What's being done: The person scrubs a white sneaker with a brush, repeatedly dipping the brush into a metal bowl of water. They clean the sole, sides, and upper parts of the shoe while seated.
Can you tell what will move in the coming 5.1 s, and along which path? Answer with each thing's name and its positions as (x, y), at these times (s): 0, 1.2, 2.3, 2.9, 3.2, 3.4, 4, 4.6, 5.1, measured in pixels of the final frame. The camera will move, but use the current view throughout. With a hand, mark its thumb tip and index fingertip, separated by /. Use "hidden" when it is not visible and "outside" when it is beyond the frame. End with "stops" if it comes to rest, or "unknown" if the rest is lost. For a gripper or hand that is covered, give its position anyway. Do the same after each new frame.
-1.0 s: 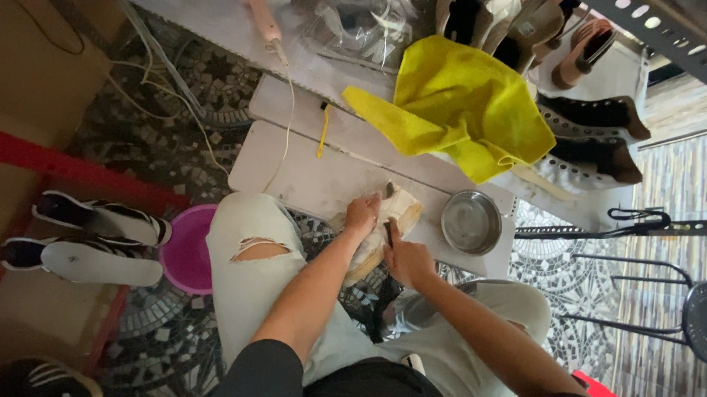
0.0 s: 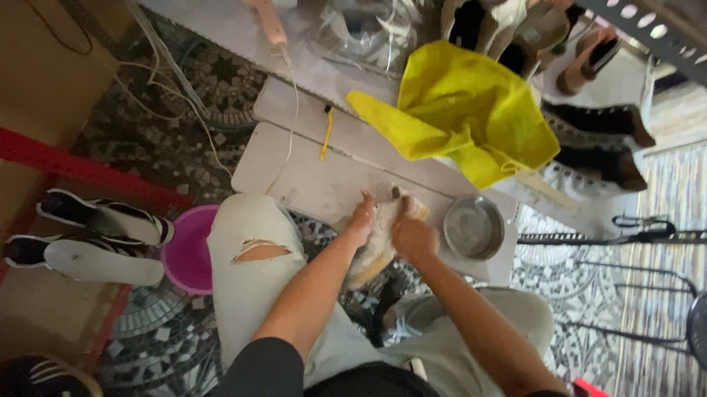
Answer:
white sneaker: (381, 235) (382, 233) (385, 214) (394, 208) (395, 211) (385, 226) (408, 221) (414, 225) (411, 234)
dark scrubbing brush with white bristles: (405, 212) (401, 224) (420, 227) (390, 243) (385, 242) (392, 238) (477, 237) (486, 228) (463, 226)
left hand: (365, 190)/(372, 206) (367, 189)/(374, 205) (363, 177)/(370, 183) (382, 194)/(380, 202) (382, 196)/(376, 196) (381, 202)/(378, 201) (416, 235)/(404, 211) (385, 234)/(374, 233) (390, 252)/(388, 246)
right hand: (395, 226)/(401, 235) (392, 231)/(404, 224) (411, 234)/(430, 218) (383, 257)/(389, 232) (384, 248)/(390, 229) (385, 251)/(393, 224) (488, 246)/(471, 241) (494, 239)/(485, 232) (464, 234)/(461, 225)

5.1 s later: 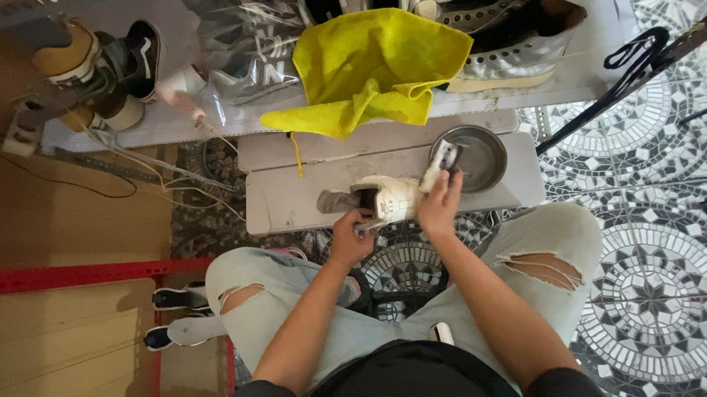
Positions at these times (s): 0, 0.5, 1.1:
white sneaker: (386, 200) (352, 186) (336, 182)
dark scrubbing brush with white bristles: (441, 165) (404, 150) (358, 196)
left hand: (376, 224)/(369, 221) (356, 202)/(349, 194) (303, 193)/(338, 171)
right hand: (441, 173)/(445, 165) (401, 158)/(412, 143) (355, 202)/(373, 179)

